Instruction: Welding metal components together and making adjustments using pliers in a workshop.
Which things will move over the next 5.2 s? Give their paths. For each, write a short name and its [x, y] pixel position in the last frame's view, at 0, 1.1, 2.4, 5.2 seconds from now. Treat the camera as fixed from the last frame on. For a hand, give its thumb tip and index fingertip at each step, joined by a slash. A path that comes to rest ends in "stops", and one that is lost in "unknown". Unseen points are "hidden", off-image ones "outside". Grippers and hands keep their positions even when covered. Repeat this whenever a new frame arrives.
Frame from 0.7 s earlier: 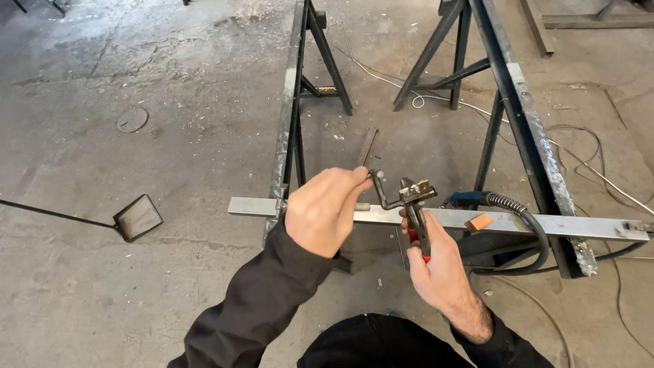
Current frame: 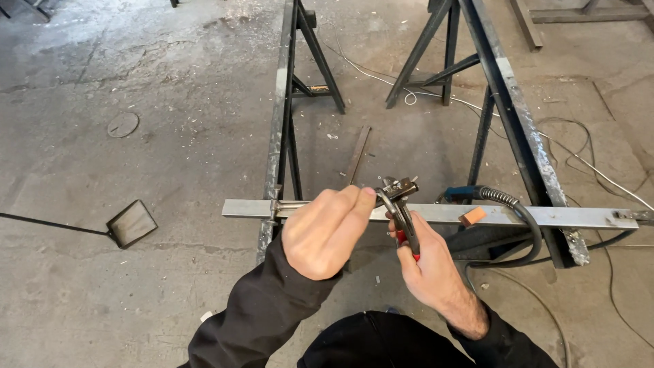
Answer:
red-handled pliers: [406, 227] [414, 236] [231, 320] outside
metal latch with bent rod handle: [387, 195] [388, 227] outside outside
left hand: [364, 206]/[369, 190] [389, 266]/[389, 246] outside outside
right hand: [406, 251]/[390, 230] [409, 247]/[406, 209] [252, 334]/[219, 343] outside

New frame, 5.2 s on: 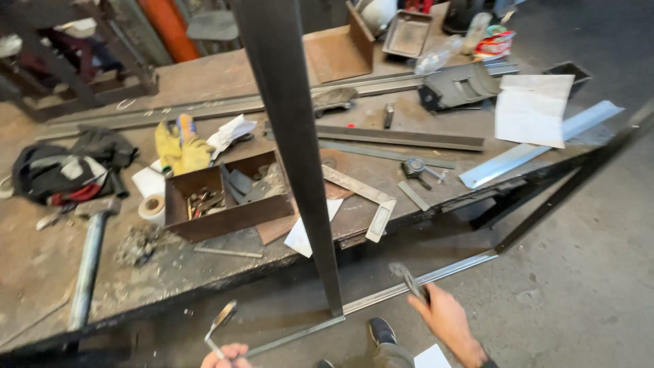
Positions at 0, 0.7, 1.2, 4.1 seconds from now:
red-handled pliers: [414, 285] [333, 120] [351, 108] [351, 108]
metal latch with bent rod handle: [215, 327] [228, 259] [235, 169] [220, 182]
left hand: [222, 357]/[233, 350] [249, 276]/[252, 269] [246, 183]/[253, 180] [238, 196]/[241, 195]
right hand: [411, 300]/[425, 298] [316, 123]/[316, 111] [336, 190]/[332, 186] [356, 193]/[358, 193]

